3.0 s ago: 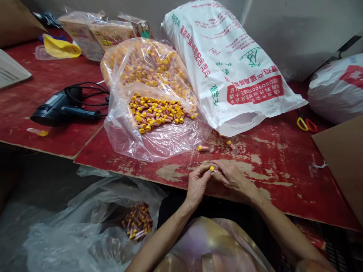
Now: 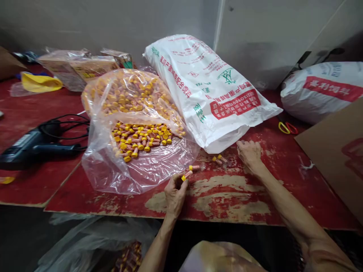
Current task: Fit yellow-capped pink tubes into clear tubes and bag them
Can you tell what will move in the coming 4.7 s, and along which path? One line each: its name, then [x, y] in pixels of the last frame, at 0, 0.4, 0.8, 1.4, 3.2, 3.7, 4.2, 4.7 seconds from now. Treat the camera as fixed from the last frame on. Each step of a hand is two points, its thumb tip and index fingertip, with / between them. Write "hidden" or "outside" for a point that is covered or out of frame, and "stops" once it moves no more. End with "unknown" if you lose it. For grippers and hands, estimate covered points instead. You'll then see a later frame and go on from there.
yellow-capped pink tube: [187, 175] [196, 182] [217, 193] hidden [211, 174] stops
yellow-capped pink tube: hidden hidden hidden hidden [189, 185] [207, 185] [203, 189] [209, 194]
left hand: [187, 179]/[184, 175] [197, 186]/[193, 178] [216, 196]/[212, 189] [196, 192]/[201, 185] [190, 188]/[186, 184] [205, 189]/[201, 184] [200, 192]/[196, 189] [205, 196]/[204, 191]
right hand: [239, 146]/[238, 147] [250, 157]/[246, 151] [223, 197]/[218, 190] [221, 185]/[219, 189] [224, 128]/[224, 127] [222, 191]/[216, 182] [225, 182]/[224, 170] [210, 198]/[206, 192]

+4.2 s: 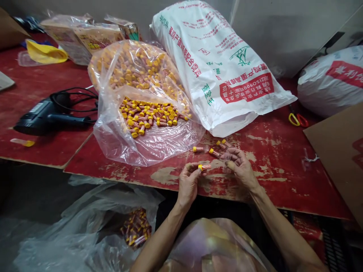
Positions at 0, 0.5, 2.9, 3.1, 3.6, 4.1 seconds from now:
yellow-capped pink tube: [204, 167] [209, 172] [200, 154] stops
yellow-capped pink tube: hidden hidden [192, 160] [198, 160] [208, 170] hidden
left hand: [202, 168]/[198, 165] [206, 173]/[205, 169] [189, 164]/[188, 159] [196, 163]/[194, 160] [202, 171]/[204, 166] [187, 160]/[191, 157]
right hand: [226, 162]/[227, 152] [210, 175]/[207, 170] [219, 123]/[221, 121] [228, 149]/[228, 145] [209, 173]/[205, 170] [210, 173]/[210, 175]

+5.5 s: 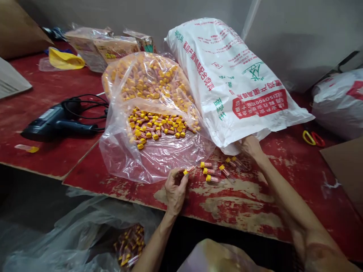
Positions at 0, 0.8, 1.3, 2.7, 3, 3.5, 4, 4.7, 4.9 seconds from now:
yellow-capped pink tube: [189, 172] [206, 183] [209, 186] [220, 193] [223, 197] [222, 191] [221, 186] stops
yellow-capped pink tube: hidden hidden hidden hidden hidden hidden hidden [217, 179] [221, 187]
clear plastic tube: hidden [252, 150] [249, 146] [235, 193] [228, 199] hidden hidden hidden hidden
clear plastic tube: hidden hidden hidden hidden hidden hidden hidden [243, 178] [237, 189]
left hand: [186, 175]/[183, 171] [208, 185]/[205, 179] [209, 187]/[206, 181] [217, 196]/[214, 190] [220, 201]/[220, 189] [198, 181]/[203, 177] [167, 134]/[170, 134] [217, 185]/[215, 180] [223, 193]/[219, 183]
right hand: [232, 140]/[233, 137] [255, 154]/[251, 151] [249, 151]/[247, 146] [234, 197]/[232, 190] [224, 202]/[218, 197] [232, 196]/[226, 194] [233, 181]/[230, 173] [245, 180]/[245, 175] [234, 192]/[233, 186]

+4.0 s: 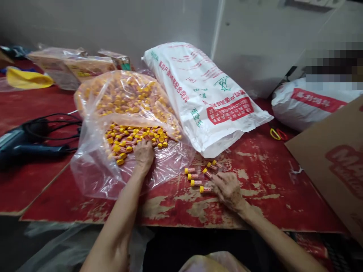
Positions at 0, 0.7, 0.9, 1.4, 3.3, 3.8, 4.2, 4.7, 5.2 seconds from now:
yellow-capped pink tube: hidden [201, 182] [205, 189] [207, 201] [195, 192] stops
yellow-capped pink tube: hidden hidden hidden hidden [187, 189] [186, 190] [183, 189] [195, 190] [209, 206]
clear plastic tube: hidden [222, 176] [217, 187] hidden hidden hidden hidden hidden hidden
left hand: [150, 145]/[153, 145] [198, 187]/[197, 182] [205, 193]/[201, 184] [200, 208]/[208, 200] [186, 194]/[184, 190] [185, 194]/[186, 192] [182, 192]/[182, 190] [192, 196]/[190, 190] [206, 211]/[210, 202]
right hand: [216, 181]/[212, 174] [223, 178]/[224, 174] [215, 190]/[214, 185] [206, 204]/[206, 205] [201, 141]/[202, 137] unknown

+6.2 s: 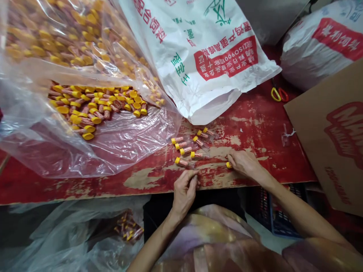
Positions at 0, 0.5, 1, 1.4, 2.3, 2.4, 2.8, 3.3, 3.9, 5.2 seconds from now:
yellow-capped pink tube: [186, 150] [186, 150] [186, 150] [186, 150] [186, 150] [186, 150] [186, 150] [186, 150] [186, 150] [199, 172]
yellow-capped pink tube: [196, 154] [196, 154] [196, 154] [195, 158] [212, 172] [198, 184] [179, 202] [189, 197] [181, 189] [183, 189]
yellow-capped pink tube: [181, 162] [181, 162] [181, 162] [181, 162] [181, 162] [181, 162] [182, 163] [183, 171] [186, 182] [190, 183]
yellow-capped pink tube: [230, 164] [221, 168] [210, 172] [186, 190] [191, 195] [185, 198] [170, 207] [180, 199] [171, 194] [174, 191]
left hand: [196, 177]/[200, 173] [196, 176]/[199, 171] [203, 185]/[207, 178] [189, 192]/[189, 185] [203, 195]/[204, 185] [195, 195]/[196, 185] [183, 204]/[182, 193] [194, 198]/[191, 184] [178, 188]/[179, 172] [185, 187]/[186, 177]
right hand: [228, 157]/[231, 160] [224, 160]/[223, 161] [218, 169]/[213, 164] [201, 161]/[200, 156] [213, 174]/[212, 174] [206, 187]/[201, 183] [188, 169]/[187, 166] [215, 170]/[217, 170] [195, 187]/[189, 179] [200, 176]/[198, 175]

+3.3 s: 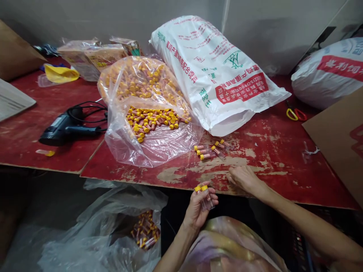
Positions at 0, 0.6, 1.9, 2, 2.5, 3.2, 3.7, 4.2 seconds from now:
yellow-capped pink tube: [216, 150] [216, 150] [216, 150] [216, 150] [217, 153] [209, 169] hidden hidden
yellow-capped pink tube: [205, 156] [205, 156] [215, 174] [206, 181] [206, 182] [197, 179] hidden hidden
yellow-capped pink tube: [206, 192] [200, 185] [202, 183] [199, 182] [199, 183] [189, 184] hidden hidden
yellow-capped pink tube: [202, 171] [204, 180] [208, 181] [207, 181] [203, 183] hidden hidden hidden
yellow-capped pink tube: [199, 190] [192, 186] [195, 182] [194, 183] [192, 182] [182, 185] hidden hidden
left hand: [210, 190]/[208, 182] [197, 181]/[199, 171] [204, 180]/[205, 174] [202, 180]/[202, 175] [199, 183]/[202, 174] [194, 182]/[192, 174] [127, 227]/[126, 226] [140, 222]/[138, 224]
right hand: [229, 174]/[232, 176] [211, 183]/[207, 177] [216, 173]/[214, 174] [211, 182]/[209, 178] [219, 156]/[221, 157] [209, 170]/[208, 169] [123, 240]/[126, 240] [134, 236]/[134, 236]

